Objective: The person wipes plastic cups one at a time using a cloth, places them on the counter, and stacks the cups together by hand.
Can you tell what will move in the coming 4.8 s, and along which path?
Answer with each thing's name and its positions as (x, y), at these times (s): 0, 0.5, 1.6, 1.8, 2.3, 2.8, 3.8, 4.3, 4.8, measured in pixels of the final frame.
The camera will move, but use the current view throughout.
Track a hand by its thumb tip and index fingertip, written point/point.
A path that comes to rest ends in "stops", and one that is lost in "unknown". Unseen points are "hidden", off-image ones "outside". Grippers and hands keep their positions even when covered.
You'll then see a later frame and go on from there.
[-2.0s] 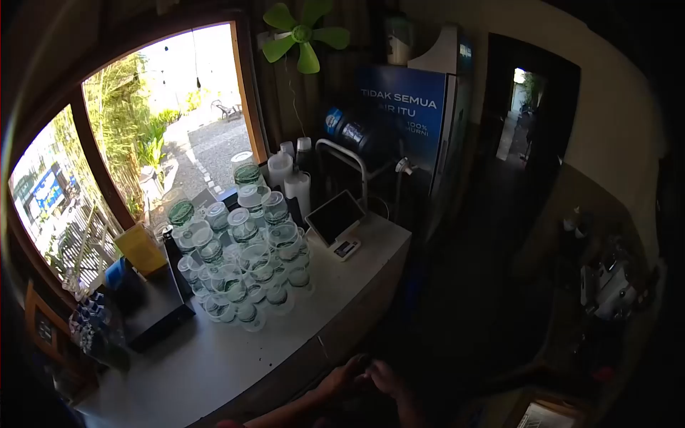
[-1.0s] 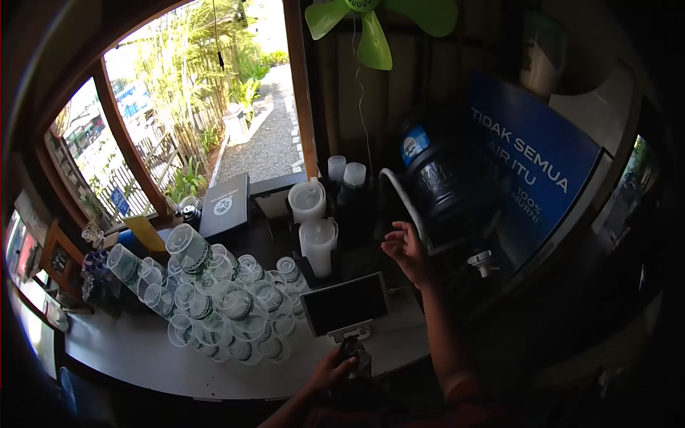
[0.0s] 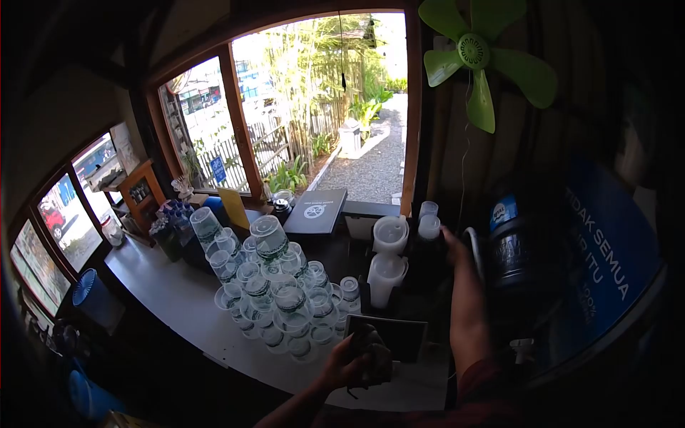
grey wiping cloth: (371, 353) (390, 289) hidden hidden hidden hidden hidden hidden hidden
nested stack of plastic cups: (427, 239) (428, 239) (430, 246) (431, 246) (436, 239) (439, 237) (442, 239) (440, 235) (441, 234)
left hand: (368, 357)/(372, 333) (392, 293)/(397, 285) (442, 236)/(434, 219) (443, 237)/(434, 222) (444, 238)/(436, 222) (446, 239)/(438, 221) (448, 240)/(441, 222) (450, 233)/(441, 213) (451, 231)/(443, 213)
right hand: (442, 222)/(429, 232) (446, 227)/(434, 236) (459, 238)/(458, 237) (455, 233)/(458, 230) (453, 237)/(459, 232) (453, 240)/(459, 233) (448, 245)/(457, 234) stops

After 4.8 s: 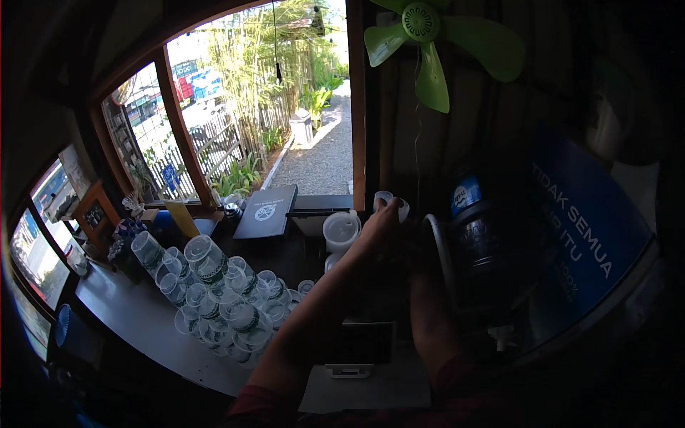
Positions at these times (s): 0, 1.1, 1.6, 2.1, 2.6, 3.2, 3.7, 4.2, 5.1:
grey wiping cloth: hidden hidden hidden hidden outside (151, 402) (135, 345) (115, 309) (95, 292)
nested stack of plastic cups: (398, 225) (399, 210) (408, 189) (459, 240) (357, 408) (146, 389) (133, 326) (107, 286) (94, 266)
left hand: (408, 223)/(398, 203) (405, 213)/(398, 182) (423, 185)/(415, 140) (473, 260)/(450, 168) outside/(283, 385) (135, 384)/(135, 376) (125, 323)/(125, 318) (103, 288)/(100, 287) (95, 283)/(97, 282)
right hand: (405, 236)/(412, 220) (400, 234)/(407, 220) (399, 219)/(400, 197) (482, 255)/(474, 239) (454, 394)/(453, 377) (169, 409)/(165, 403) (148, 342)/(144, 339) (115, 294)/(114, 283) (95, 286)/(98, 274)

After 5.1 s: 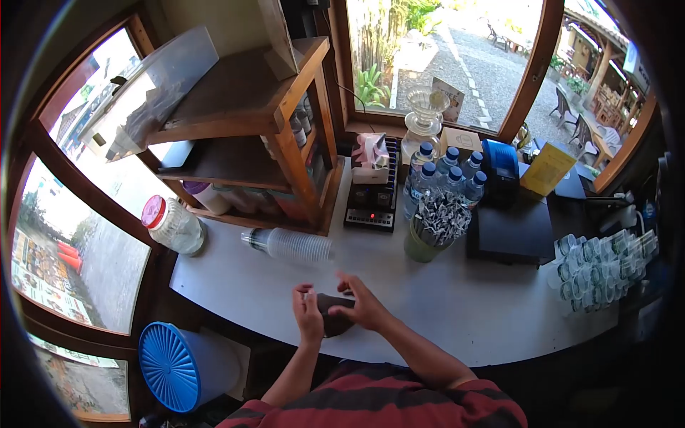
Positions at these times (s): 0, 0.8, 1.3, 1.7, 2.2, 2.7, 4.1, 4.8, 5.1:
grey wiping cloth: (335, 315) (443, 316) (478, 318) (490, 321) (446, 313) (321, 314) (504, 318) (496, 350) (536, 332)
nested stack of plastic cups: (289, 246) (297, 249) (340, 261) (328, 260) (287, 259) (301, 264) (330, 253) stops
clear plastic cup with green logo: hidden hidden hidden hidden hidden hidden (474, 338) (494, 300) (509, 285)
left hand: (313, 290)/(311, 283) (344, 271)/(346, 251) (382, 290)/(407, 264) (393, 281)/(410, 257) (322, 276)/(321, 243) (251, 246)/(248, 244) (486, 344)/(487, 308) (509, 305)/(497, 281) (523, 297)/(513, 271)
right hand: (334, 302)/(340, 272) (466, 309)/(463, 304) (496, 315)/(492, 309) (508, 312)/(504, 308) (466, 301)/(460, 299) (328, 277)/(331, 269) (518, 319)/(518, 296) (503, 353)/(501, 345) (543, 325)/(537, 328)

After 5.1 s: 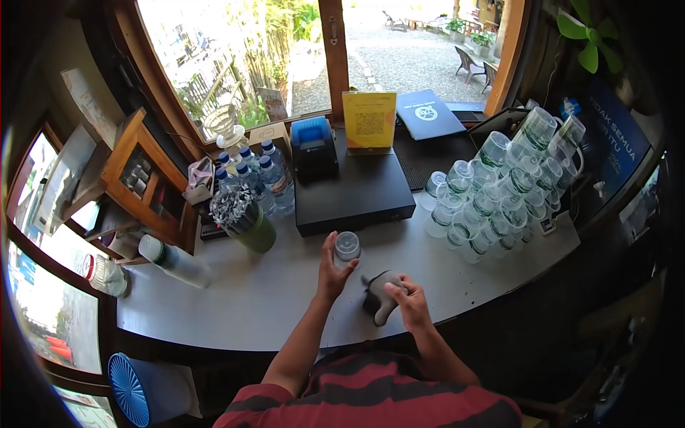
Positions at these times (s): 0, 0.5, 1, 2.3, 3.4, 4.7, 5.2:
grey wiping cloth: (382, 295) (342, 288) (269, 282) (307, 280) (341, 288) (234, 256) (266, 276)
clear plastic cup with green logo: hidden hidden (130, 241) (279, 285) (319, 251) (327, 239) (327, 239)
clear plastic cup with green logo: hidden hidden hidden hidden hidden (227, 293) (245, 304)
left hand: (358, 259)/(333, 235) (157, 260)/(135, 268) (117, 245)/(110, 228) (271, 287)/(271, 252) (326, 259)/(310, 227) (230, 305)/(207, 265) (225, 307)/(231, 273)
right hand: (389, 284)/(386, 290) (353, 273)/(349, 272) (282, 274)/(281, 264) (300, 298)/(292, 294) (367, 273)/(347, 268) (244, 287)/(230, 269) (288, 302)/(267, 280)

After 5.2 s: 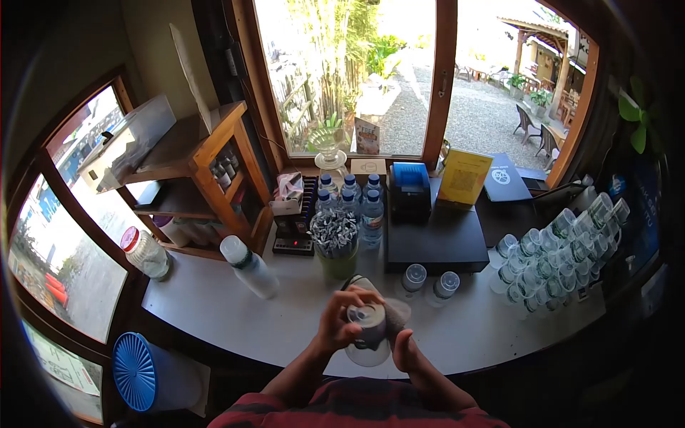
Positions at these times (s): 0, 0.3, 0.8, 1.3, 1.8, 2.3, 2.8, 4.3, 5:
grey wiping cloth: (381, 307) (390, 356) (418, 323) (381, 341) (413, 334) (333, 335) (316, 335) (420, 294) (423, 315)
clear plastic cup with green logo: (367, 332) (415, 309) (404, 335) (352, 312) (381, 279) stops
clear plastic cup with green logo: hidden hidden hidden hidden hidden hidden (232, 247) (400, 323) (407, 330)
left hand: (360, 333)/(362, 301) (399, 321)/(389, 285) (411, 350)/(408, 324) (363, 310)/(346, 296) (379, 300)/(365, 279) (253, 292)/(226, 262) (239, 261)/(221, 241) (394, 337)/(391, 307) (409, 338)/(392, 311)
right hand: (409, 333)/(373, 310) (446, 313)/(403, 320) (432, 329)/(419, 319) (386, 362)/(383, 361) (423, 338)/(422, 327) (345, 338)/(345, 317) (327, 337)/(329, 316) (424, 347)/(426, 305) (441, 312)/(415, 291)

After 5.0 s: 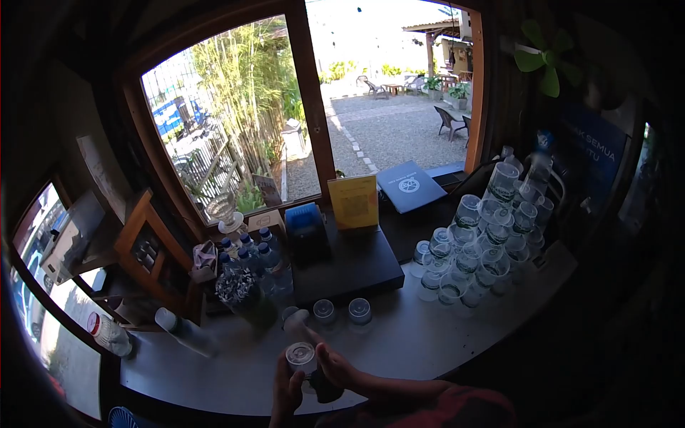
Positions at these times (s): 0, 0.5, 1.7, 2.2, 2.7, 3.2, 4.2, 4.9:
grey wiping cloth: (310, 348) (279, 350) (244, 369) (279, 367) (293, 356) (271, 387) (235, 362) (262, 365)
clear plastic cup with green logo: (303, 364) (263, 353) (266, 327) stops
clear plastic cup with green logo: hidden hidden (166, 322) (175, 332) (281, 368) (239, 356) (240, 334) (240, 334)
clear plastic cup with green logo: hidden hidden hidden hidden hidden hidden (135, 313) (253, 393)
left hand: (296, 371)/(288, 349) (250, 355)/(256, 335) (176, 327)/(147, 318) (168, 338)/(149, 313) (287, 372)/(270, 346) (247, 353)/(225, 342) (142, 317)/(130, 301) (253, 401)/(259, 372)
right hand: (319, 344)/(304, 327) (277, 350)/(272, 335) (249, 368)/(249, 362) (305, 371)/(289, 361) (299, 389)/(293, 369) (278, 398)/(275, 395) (251, 365)/(247, 357) (262, 387)/(259, 375)

